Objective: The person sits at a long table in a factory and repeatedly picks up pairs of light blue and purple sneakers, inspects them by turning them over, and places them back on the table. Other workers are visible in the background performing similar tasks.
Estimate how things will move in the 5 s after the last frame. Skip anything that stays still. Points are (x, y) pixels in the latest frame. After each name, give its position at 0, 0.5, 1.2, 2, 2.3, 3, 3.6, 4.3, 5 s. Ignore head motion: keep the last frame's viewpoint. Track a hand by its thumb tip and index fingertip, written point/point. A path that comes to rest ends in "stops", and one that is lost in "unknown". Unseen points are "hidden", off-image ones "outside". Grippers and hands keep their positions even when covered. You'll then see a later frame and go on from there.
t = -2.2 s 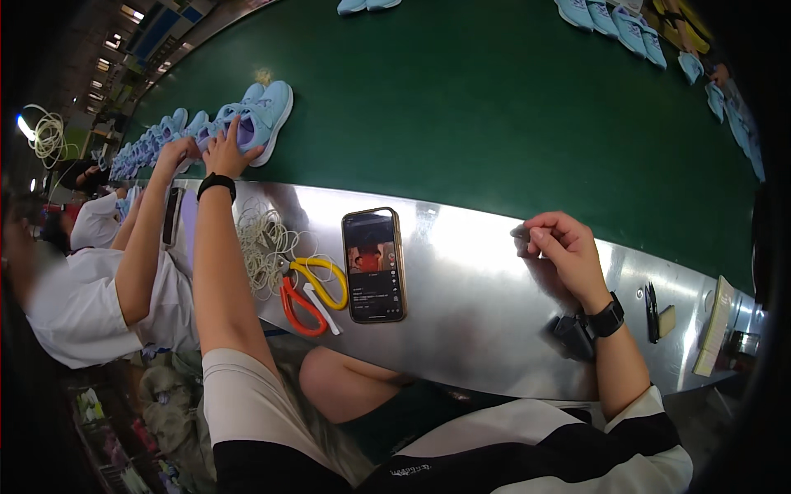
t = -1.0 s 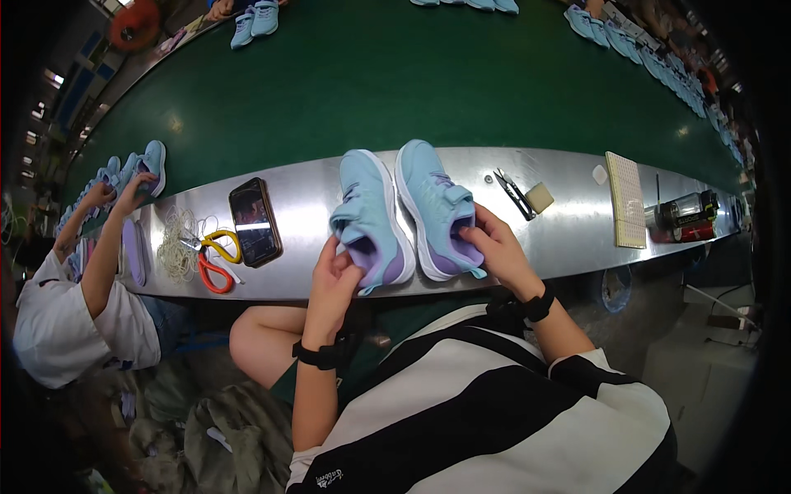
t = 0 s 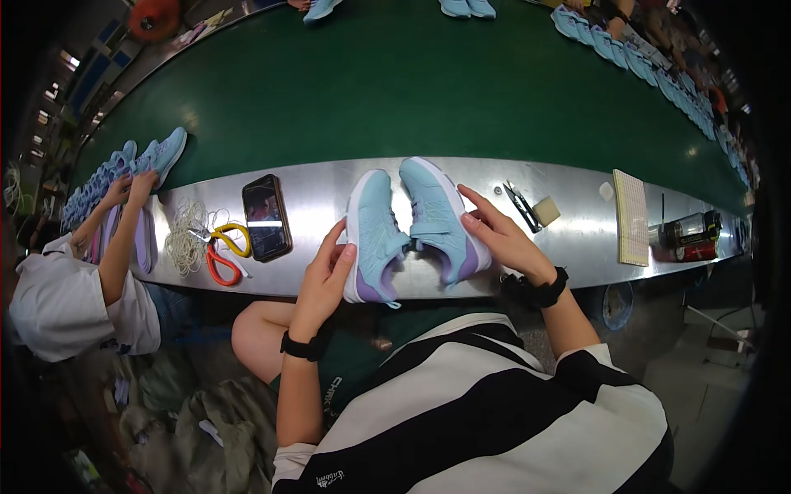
light blue and purple sneaker: (442, 220) (418, 193) (444, 192) (435, 3) (446, 10) stops
light blue and purple sneaker: (374, 237) (357, 207) (391, 201) outside (467, 6) stops
light blue and purple sneaker: hidden hidden hidden hidden (159, 150) (195, 131) (238, 113) (443, 220) (438, 226)
light blue and purple sneaker: hidden hidden hidden hidden hidden (169, 150) (207, 137) (370, 232) (363, 239)
left hand: (348, 245)/(341, 220) (317, 231)/(342, 213) (339, 231)/(346, 218) (351, 239)/(357, 234) (344, 245)/(350, 238) (185, 164)/(172, 141) (219, 156)/(206, 140) (347, 259)/(347, 237) (363, 277)/(336, 237)
right hand: (463, 217)/(458, 190) (452, 197)/(419, 193) (413, 230)/(400, 228) outside (409, 179)/(403, 144) (463, 309)/(440, 259) (442, 301)/(429, 247) (463, 247)/(452, 225) (446, 267)/(462, 201)

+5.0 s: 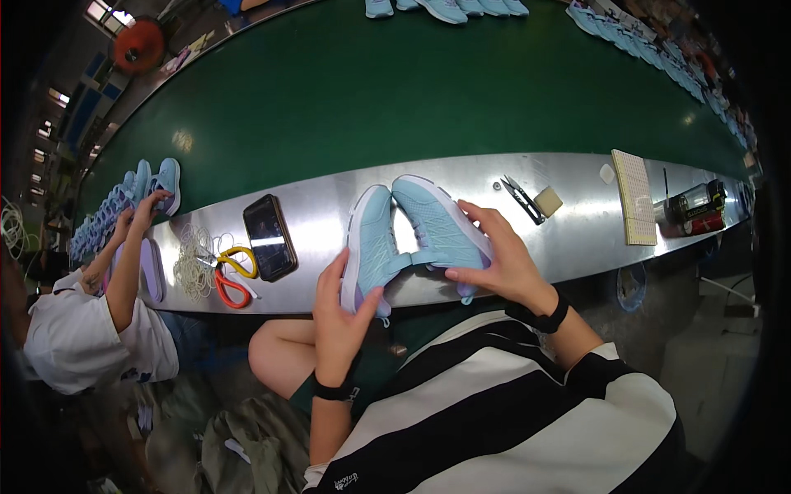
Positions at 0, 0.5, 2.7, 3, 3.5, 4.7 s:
light blue and purple sneaker: (442, 228) (434, 219) (378, 8) stops
light blue and purple sneaker: (371, 247) (363, 234) (405, 3) stops
light blue and purple sneaker: hidden hidden (171, 172) (171, 172) (171, 172) (445, 232)
light blue and purple sneaker: hidden hidden (133, 186) (133, 186) (133, 186) (353, 231)
left hand: (373, 288)/(343, 250) (323, 257)/(353, 237) (347, 260)/(355, 253) (347, 262)/(351, 252) (207, 198)/(191, 179) (364, 270)/(330, 246)
right hand: (455, 269)/(464, 201) (467, 203)/(426, 209) outside (380, 153)/(376, 123) (476, 311)/(455, 250) (452, 264)/(475, 216)

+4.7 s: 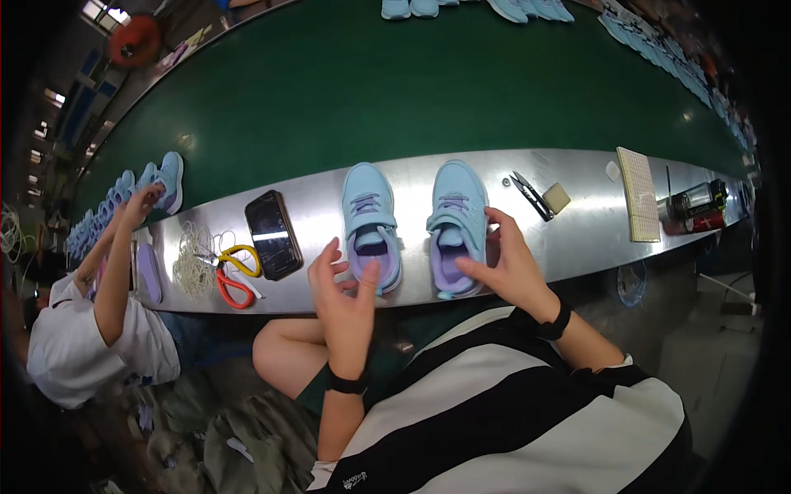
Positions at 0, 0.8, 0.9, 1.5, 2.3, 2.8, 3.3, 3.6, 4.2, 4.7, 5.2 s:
light blue and purple sneaker: (457, 227) (442, 207) (445, 209) (437, 214) (423, 204) (409, 218) outside stops
light blue and purple sneaker: (370, 227) (366, 227) (372, 231) (371, 233) (375, 227) (412, 293) outside stops
left hand: (377, 267)/(341, 242) (373, 289)/(345, 249) (376, 288)/(352, 248) (335, 247)/(358, 226) (348, 255)/(349, 234) (356, 262)/(361, 253) (356, 261)/(364, 254) (355, 263)/(362, 257) (352, 271)/(357, 262) stops
right hand: (465, 260)/(487, 211) (465, 259)/(471, 207) (467, 258)/(475, 207) (476, 197)/(435, 192) (430, 252)/(397, 247) (430, 267)/(442, 245) unknown

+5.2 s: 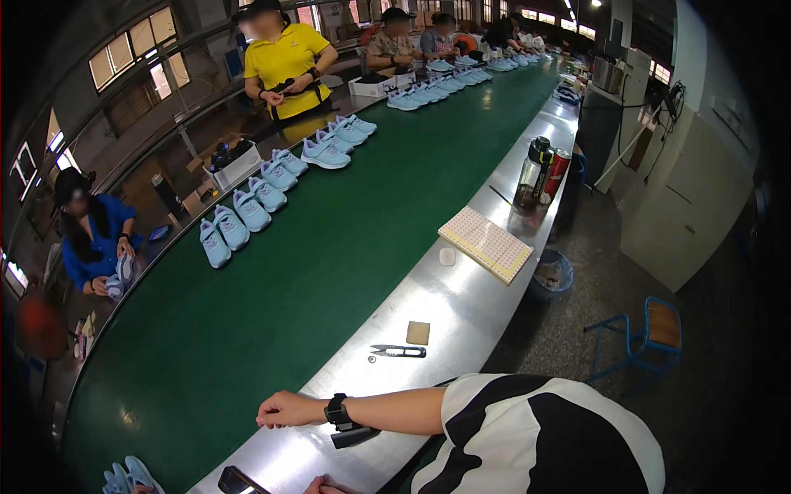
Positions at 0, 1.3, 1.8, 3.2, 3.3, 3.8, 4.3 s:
left hand: (322, 488)/(322, 480) (334, 478)/(329, 470) (334, 478)/(329, 470) (293, 490)/(281, 481) outside/(248, 486) (160, 478)/(139, 472) (167, 458)/(149, 463)
right hand: (258, 420)/(266, 427) (271, 404)/(274, 411) (271, 406)/(273, 411) (272, 406)/(275, 412) (272, 407)/(274, 413) (264, 423)/(267, 428) (263, 422)/(271, 427)

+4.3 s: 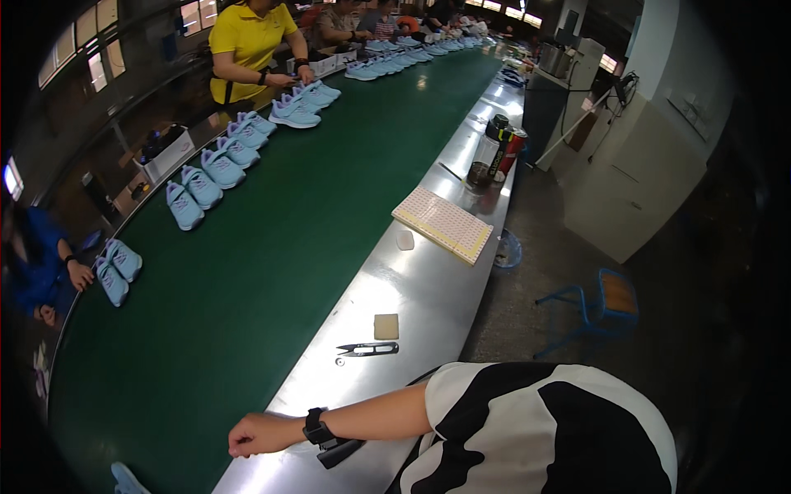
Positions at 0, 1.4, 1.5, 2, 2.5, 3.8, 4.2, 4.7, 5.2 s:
light blue and purple sneaker: hidden (320, 444) (323, 439) (324, 431) (314, 437) (229, 286) (186, 215) stops
light blue and purple sneaker: hidden (296, 493) (307, 485) (304, 482) (298, 471) (248, 265) (168, 260) stops
left hand: outside outside outside outside/(291, 481) outside outside/(315, 493) outside outside outside
right hand: (234, 453)/(243, 455) (371, 434)/(326, 414) (370, 439)/(324, 417) (326, 395)/(303, 402) (338, 420)/(308, 382) (199, 254)/(206, 235) (192, 367)/(180, 346) (412, 452)/(338, 427) (418, 451)/(348, 423)

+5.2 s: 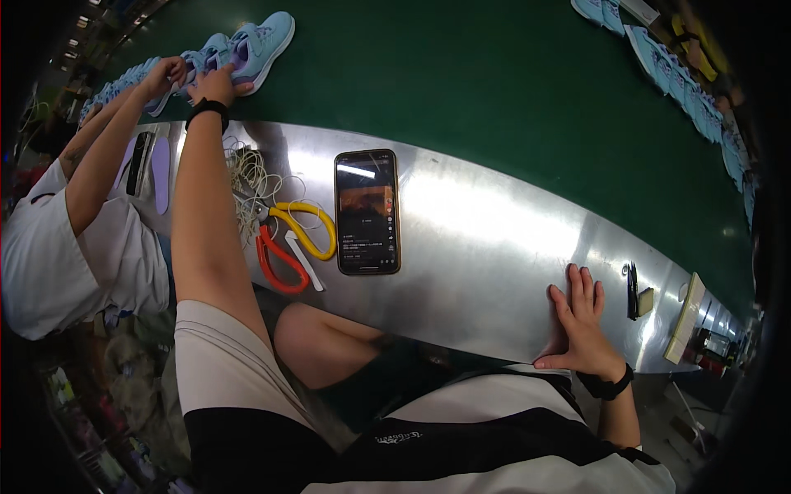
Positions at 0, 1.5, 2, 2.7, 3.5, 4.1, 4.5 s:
light blue and purple sneaker: (262, 52) (582, 320) (605, 323) (586, 301) (563, 335) (556, 287) (621, 53)
light blue and purple sneaker: (216, 56) (526, 320) (546, 330) (520, 302) (509, 340) (563, 383) (665, 86)
left hand: (247, 89)/(234, 69) (475, 338)/(469, 283) (479, 342)/(485, 308) (448, 271)/(483, 247) (451, 284)/(464, 264) (440, 288)/(451, 275) (437, 293)/(452, 285)
right hand: (533, 368)/(551, 289) (568, 323)/(554, 299) (567, 337)/(598, 296) (598, 274)/(553, 255) (540, 325)/(524, 315) (562, 289)/(573, 283) (639, 35)/(650, 36)

